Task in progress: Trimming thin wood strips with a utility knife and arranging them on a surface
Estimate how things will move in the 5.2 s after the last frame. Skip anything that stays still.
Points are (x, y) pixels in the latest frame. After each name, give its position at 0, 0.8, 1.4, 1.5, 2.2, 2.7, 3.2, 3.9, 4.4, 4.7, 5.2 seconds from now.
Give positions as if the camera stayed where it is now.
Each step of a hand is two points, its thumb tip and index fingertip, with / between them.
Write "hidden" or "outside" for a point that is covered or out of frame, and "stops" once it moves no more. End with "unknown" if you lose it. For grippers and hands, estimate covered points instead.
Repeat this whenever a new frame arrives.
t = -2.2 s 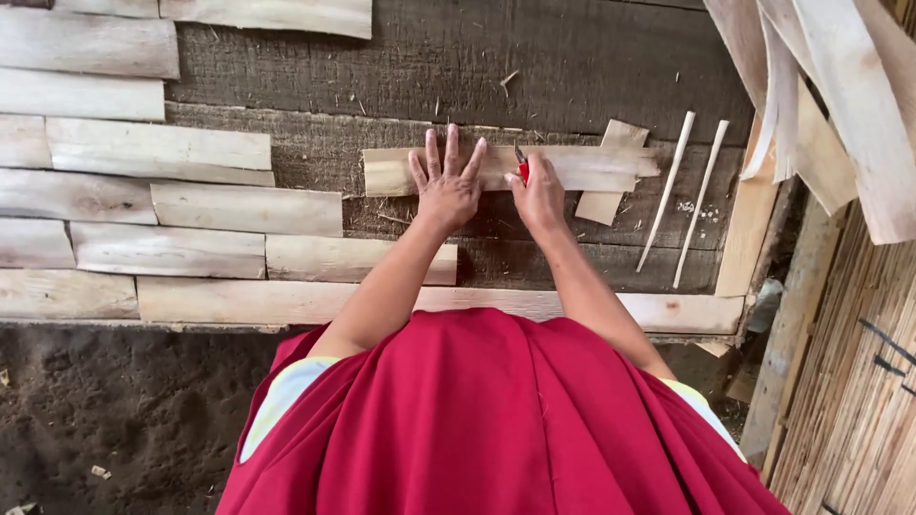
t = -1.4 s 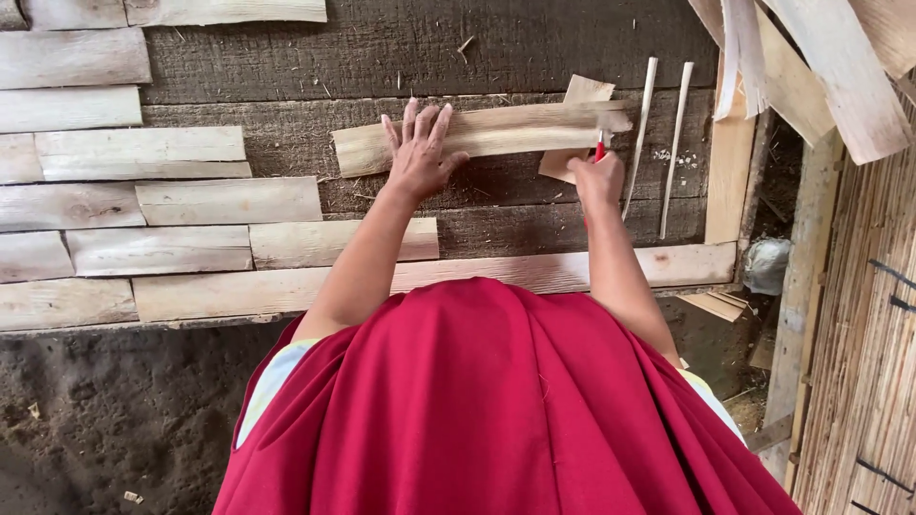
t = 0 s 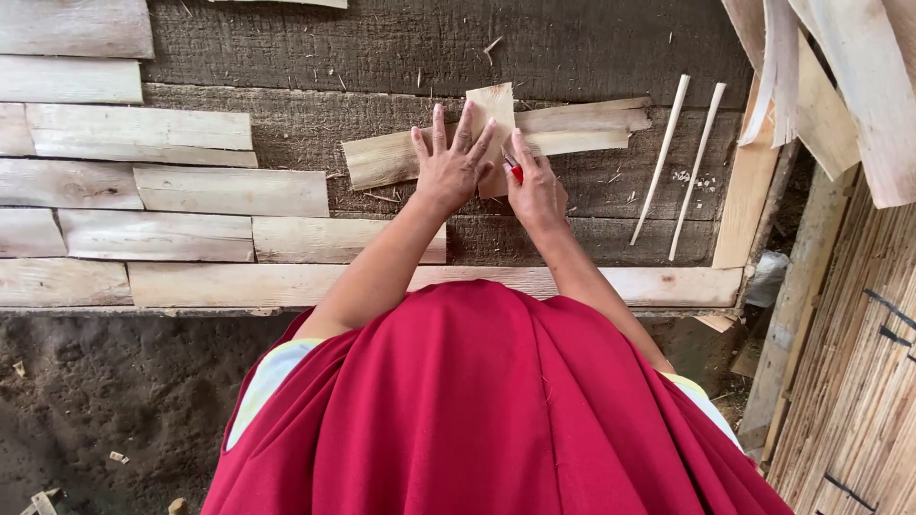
red utility knife: (517, 173) (515, 177) (530, 198) (528, 185) (524, 180) (526, 222) (521, 182) (527, 225) (521, 179) (523, 180) (530, 222)
left hand: (493, 163)/(491, 122) (491, 172)/(489, 129) (484, 180)/(487, 135) (483, 179)/(488, 134) (476, 178)/(490, 132) (486, 179)/(489, 131) (479, 183)/(488, 136) (486, 183)/(489, 135) stops
right hand: (504, 166)/(515, 128) (502, 173)/(509, 140) (521, 159)/(519, 162) (517, 158)/(520, 167) (511, 142)/(514, 140) (508, 192)/(514, 195) (511, 144)/(515, 149) (510, 196)/(517, 199) (510, 147)/(515, 150) (511, 148)/(513, 147) (510, 195)/(520, 198)

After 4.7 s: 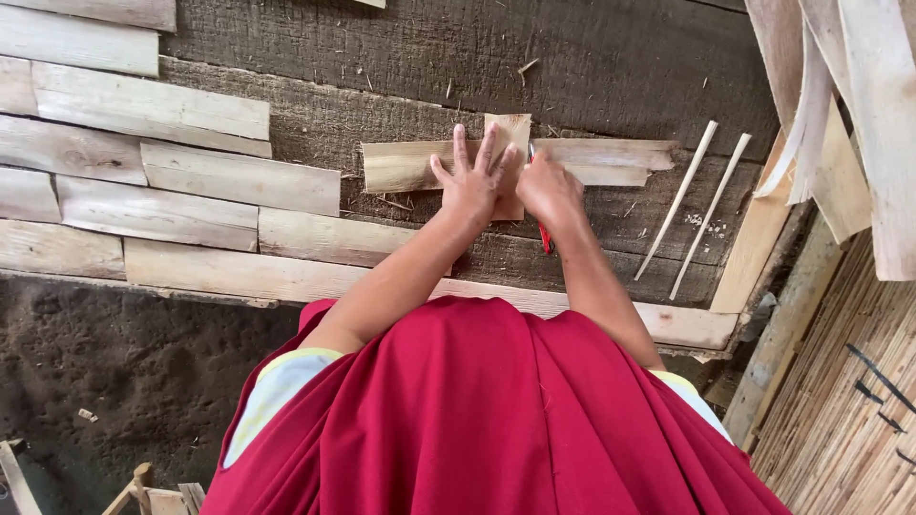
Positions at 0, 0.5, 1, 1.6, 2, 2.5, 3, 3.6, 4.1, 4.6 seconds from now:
red utility knife: (540, 203) (541, 245) (564, 250) (564, 250) (564, 250) (568, 227) (538, 198) (526, 184) (426, 188) (404, 184)
short rectangular wood piece: (507, 167) (504, 168) (502, 171) (502, 170) (501, 169) (540, 113) stops
tan wood strip with brown grain: (439, 166) (439, 167) (438, 169) (436, 168) (436, 167) (436, 156) (411, 160) (366, 155) (306, 157) (301, 129)
wood strip with jagged end: hidden hidden hidden (609, 168) (637, 157) (646, 125) stops
left hand: (494, 196)/(509, 150) (499, 197)/(508, 149) (497, 199)/(504, 151) (496, 198)/(505, 149) (497, 199)/(502, 149) (440, 175)/(468, 128) (424, 182)/(444, 120) (381, 169)/(383, 106) (350, 170)/(322, 105) (317, 147)/(277, 94)
right hand: (531, 169)/(533, 165) (524, 215)/(533, 217) (606, 181)/(600, 196) (597, 175)/(593, 184) (618, 168)/(618, 180) (568, 206)/(563, 200) (506, 169)/(530, 159) (527, 129)/(529, 129) (422, 127)/(408, 132) (385, 134)/(394, 126)

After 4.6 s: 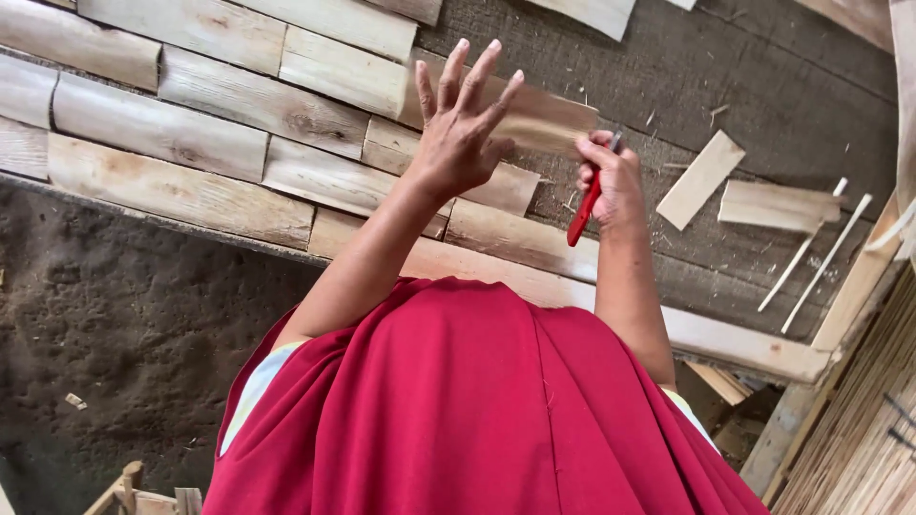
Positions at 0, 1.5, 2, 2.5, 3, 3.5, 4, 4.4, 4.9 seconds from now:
red utility knife: (591, 196) (595, 125) (596, 121) (610, 125) (614, 128) (620, 196) (594, 175) (585, 174) (584, 173)
tan wood strip with brown grain: (501, 112) (514, 37) (513, 35) (527, 44) (543, 112) (596, 181) (578, 158) (569, 160) (567, 160)
left hand: (508, 134)/(520, 75) (510, 94)/(502, 38) (514, 91)/(503, 34) (492, 91)/(512, 18) (481, 123)/(524, 70) (514, 205)/(524, 154) (493, 150)/(487, 105) stops
right hand: (585, 143)/(590, 137) (596, 76)/(601, 71) (595, 70)/(602, 66) (611, 76)/(618, 68) (574, 135)/(599, 87) (594, 208)/(618, 159) (572, 182)/(585, 132) (556, 188)/(574, 130) (555, 186)/(571, 130)

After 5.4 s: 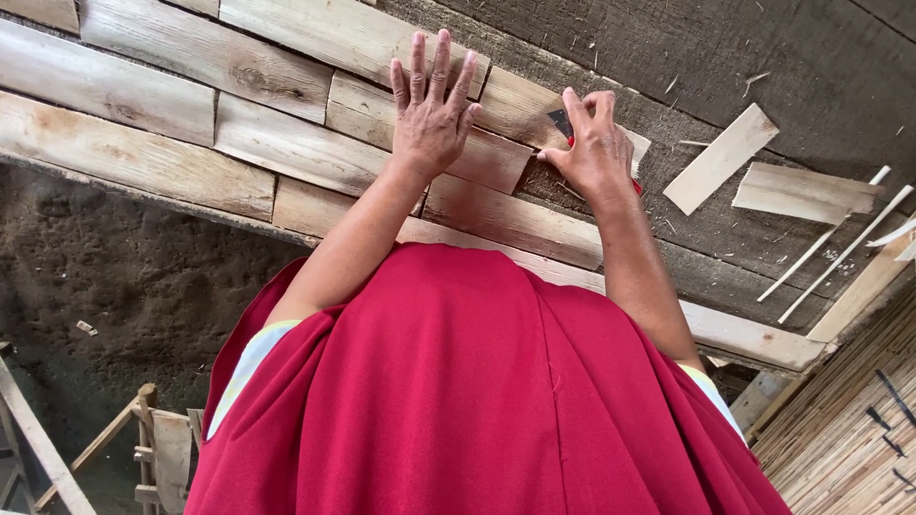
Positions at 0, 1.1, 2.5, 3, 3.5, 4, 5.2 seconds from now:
red utility knife: (580, 143) (579, 144) (598, 157) (592, 151) (617, 138) (537, 117) (559, 128)
tan wood strip with brown grain: (561, 124) (558, 122) (565, 124) (563, 123) (559, 122) (562, 121) (547, 111)
left hand: (479, 103)/(471, 51) (486, 108)/(470, 47) (490, 111)/(474, 47) (491, 111)/(470, 47) (488, 107)/(462, 47) (450, 79)/(428, 26) (471, 93)/(454, 33)
right hand: (544, 153)/(570, 90) (548, 151)/(570, 87) (577, 150)/(595, 107) (569, 151)/(577, 120) (599, 127)/(613, 107) (525, 110)/(529, 81) (540, 136)/(550, 83)

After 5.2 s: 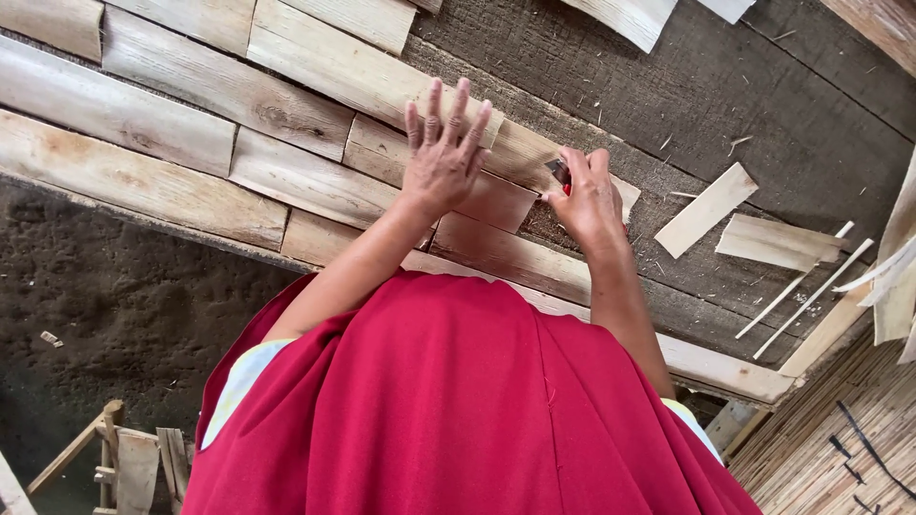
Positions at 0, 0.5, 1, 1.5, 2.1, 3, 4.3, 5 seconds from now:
red utility knife: (568, 186) (579, 202) (583, 204) (589, 220) (584, 226) (619, 232) (611, 225) (652, 201)
tan wood strip with brown grain: (558, 170) (577, 175) (609, 183) (616, 194) (614, 194) (624, 208) (617, 204) (609, 211)
left hand: (490, 147)/(482, 96) (500, 166)/(506, 116) (503, 166)/(506, 117) (497, 171)/(515, 126) (527, 219)/(534, 178) stops
right hand: (550, 191)/(563, 147) (565, 210)/(580, 156) (571, 209)/(580, 158) (586, 212)/(592, 181) (575, 221)/(589, 209) (591, 238)/(618, 193) (589, 227)/(607, 200) (643, 198)/(642, 182)

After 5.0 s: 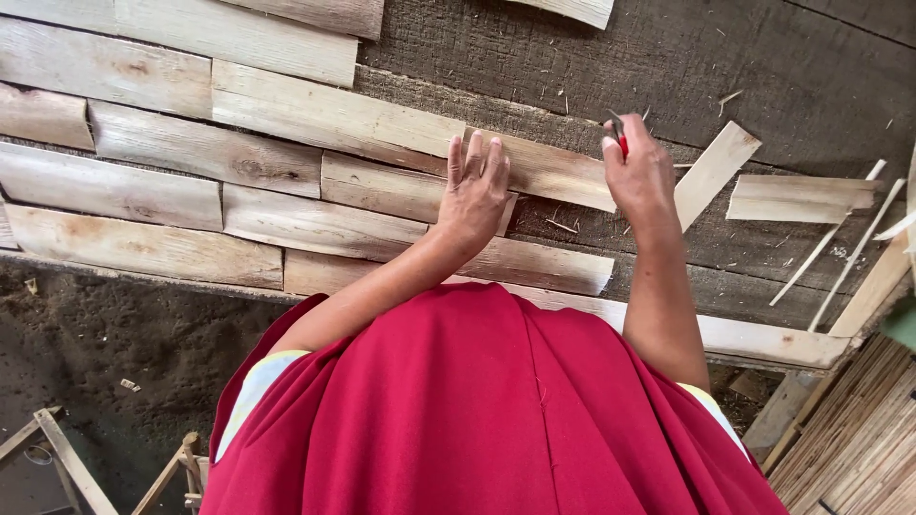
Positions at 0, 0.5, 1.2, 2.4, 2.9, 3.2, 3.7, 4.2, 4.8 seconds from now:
red utility knife: (624, 146) (583, 137) (577, 137) (588, 219) (590, 209) (643, 227) (697, 218) (714, 230) (650, 208)
short rectangular wood piece: (711, 176) (711, 176) (711, 176) (711, 176) (711, 176) (711, 176) (711, 176) (711, 176) (674, 156)
tan wood strip with brown grain: (544, 170) (533, 166) (529, 164) (536, 189) stops
wood strip with jagged end: (799, 199) (799, 199) (799, 199) (799, 199) (799, 199) (799, 199) (799, 199) (767, 207) (622, 204)
left hand: (505, 195)/(504, 157) (489, 188)/(503, 160) (487, 191)/(504, 163) (497, 250)/(493, 214) (505, 258)/(501, 222) (530, 269)/(528, 233) (608, 280)/(645, 256) (648, 228)/(667, 192) (580, 180)/(593, 146)
right hand: (612, 145)/(609, 129) (576, 128)/(568, 100) (567, 126)/(561, 118) (582, 213)/(582, 212) (579, 208)/(591, 201) (634, 234)/(642, 227) (686, 213)/(694, 210) (733, 200)/(748, 206) (618, 186)/(686, 132)

